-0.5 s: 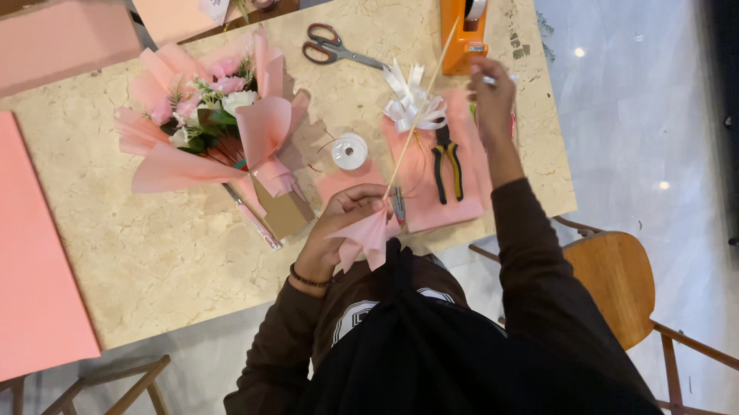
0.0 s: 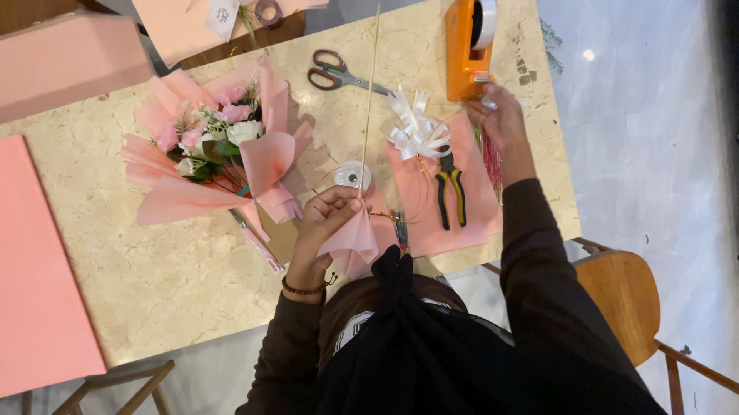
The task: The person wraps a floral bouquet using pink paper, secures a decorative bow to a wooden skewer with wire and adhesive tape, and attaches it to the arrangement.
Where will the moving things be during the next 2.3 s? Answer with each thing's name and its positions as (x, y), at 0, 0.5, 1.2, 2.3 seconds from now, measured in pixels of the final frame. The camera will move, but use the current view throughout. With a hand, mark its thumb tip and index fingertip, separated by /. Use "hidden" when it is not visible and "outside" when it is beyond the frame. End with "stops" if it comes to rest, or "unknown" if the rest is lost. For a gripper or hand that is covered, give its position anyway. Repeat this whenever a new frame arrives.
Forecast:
wooden skewer with folded pink paper: (356, 227) (366, 238) (383, 277) (278, 338)
left hand: (361, 210)/(364, 200) (371, 214)/(370, 199) (388, 256)/(388, 240) (268, 329)/(269, 283)
right hand: (486, 81)/(485, 82) (481, 119)/(474, 125) (385, 245)/(415, 238) (285, 314)/(315, 308)

